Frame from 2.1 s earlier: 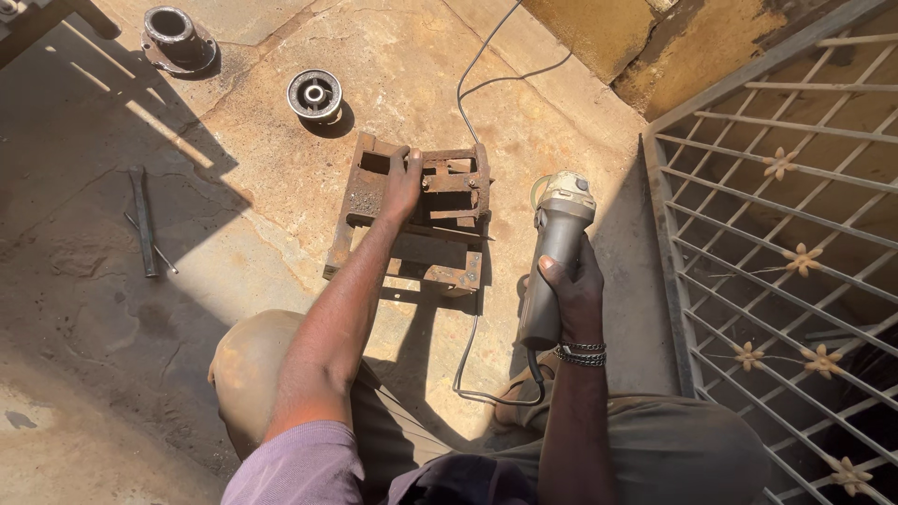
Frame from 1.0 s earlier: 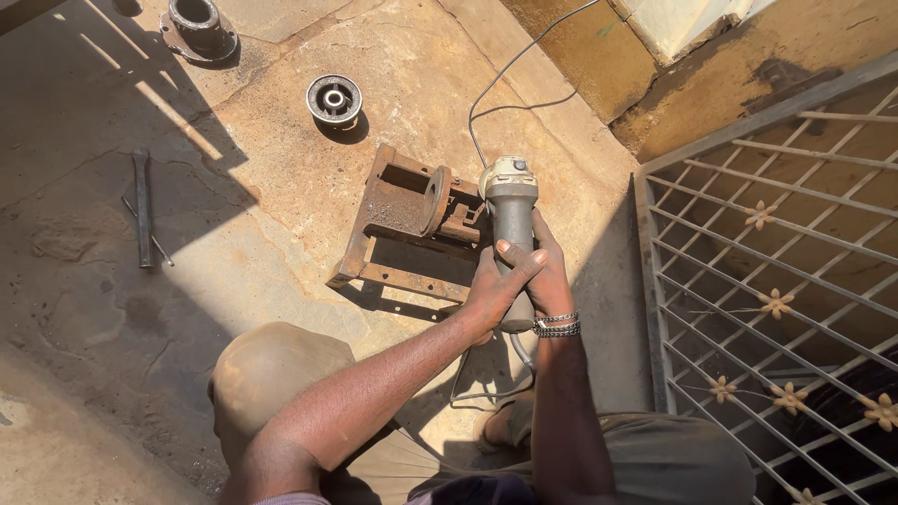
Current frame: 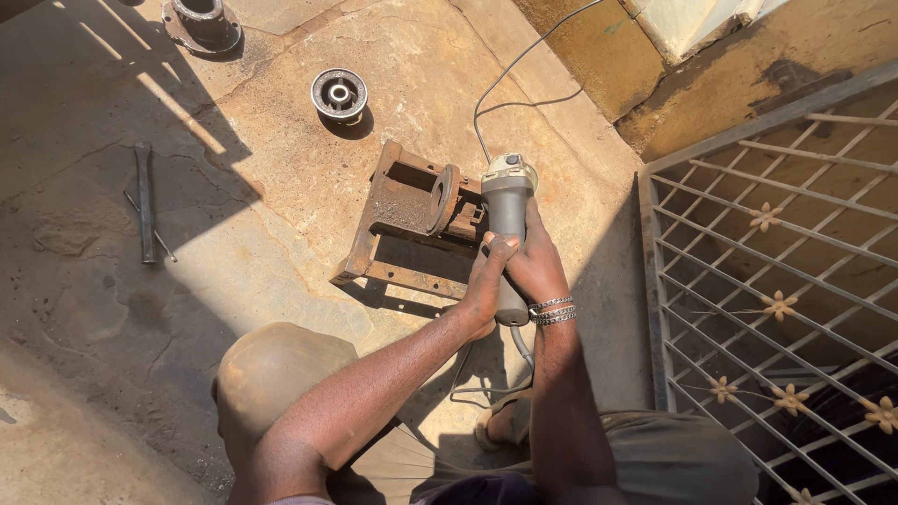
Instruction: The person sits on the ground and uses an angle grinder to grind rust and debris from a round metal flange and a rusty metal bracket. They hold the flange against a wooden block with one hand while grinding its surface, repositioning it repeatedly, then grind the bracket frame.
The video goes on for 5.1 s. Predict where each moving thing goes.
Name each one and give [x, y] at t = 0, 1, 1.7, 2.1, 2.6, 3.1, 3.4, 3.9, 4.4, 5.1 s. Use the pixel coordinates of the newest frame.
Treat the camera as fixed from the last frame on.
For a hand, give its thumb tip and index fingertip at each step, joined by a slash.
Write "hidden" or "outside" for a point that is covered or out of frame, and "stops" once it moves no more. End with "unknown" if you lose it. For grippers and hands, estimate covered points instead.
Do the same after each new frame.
grey corded angle grinder: [507, 227] [506, 235] [497, 209] [498, 209] [498, 212] [502, 213] [513, 217] [509, 220] [502, 220] [496, 210]
left hand: [510, 241]/[511, 240] [509, 255]/[506, 249] [500, 219]/[498, 224] [500, 218]/[501, 225] [502, 224]/[502, 228] [515, 223]/[496, 223] [512, 220]/[519, 222] [512, 231]/[513, 232] [506, 231]/[502, 232] [504, 221]/[497, 221]
right hand: [490, 240]/[533, 199] [482, 244]/[532, 205] [478, 215]/[517, 179] [482, 215]/[519, 180] [480, 224]/[512, 185] [487, 217]/[511, 187] [495, 223]/[523, 192] [495, 233]/[522, 201] [485, 228]/[525, 190] [477, 213]/[511, 172]

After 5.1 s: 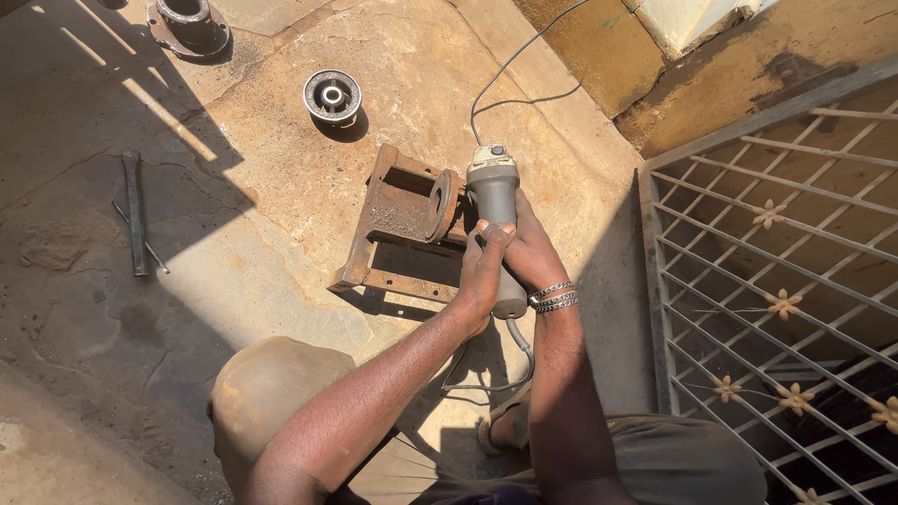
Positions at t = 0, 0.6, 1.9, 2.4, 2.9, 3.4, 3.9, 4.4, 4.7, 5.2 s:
grey corded angle grinder: [497, 217] [512, 210] [517, 221] [603, 246] [592, 243] [607, 251] [612, 245] [602, 248] [587, 244] [588, 242]
rusty cage bracket with round flanges: [453, 212] [453, 212] [453, 212] [453, 212] [453, 212] [466, 213] [460, 207] [472, 201] [454, 200] [468, 197]
left hand: [506, 229]/[497, 227] [509, 216]/[513, 223] [524, 239]/[516, 228] [597, 311]/[563, 241] [554, 309]/[543, 244] [452, 198]/[432, 201] [438, 175]/[420, 190] [451, 168]/[433, 188] [428, 177]/[402, 197] [444, 176]/[423, 167]
right hand: [478, 222]/[511, 177] [491, 218]/[533, 186] [495, 226]/[541, 192] [560, 273]/[594, 233] [559, 278]/[563, 242] [596, 275]/[590, 251] [598, 262]/[598, 242] [589, 270]/[587, 244] [576, 266]/[574, 242] [578, 263]/[575, 239]

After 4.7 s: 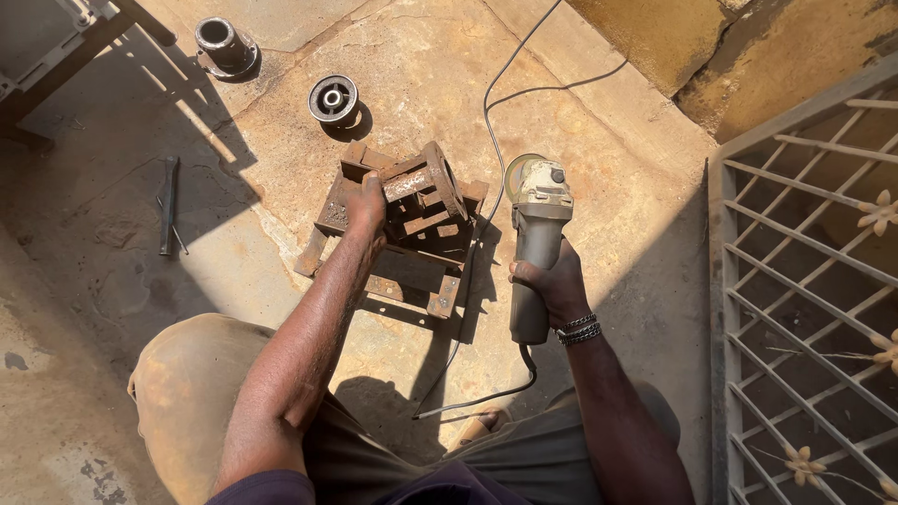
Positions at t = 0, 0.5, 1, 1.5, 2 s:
left hand: [376, 169]/[364, 191] [386, 166]/[375, 159] [377, 171]/[366, 167] [359, 186]/[365, 185] [399, 188]/[372, 187]
right hand: [514, 267]/[527, 240] [520, 264]/[533, 236] [519, 262]/[533, 235] [509, 262]/[521, 239] [503, 278]/[513, 252]

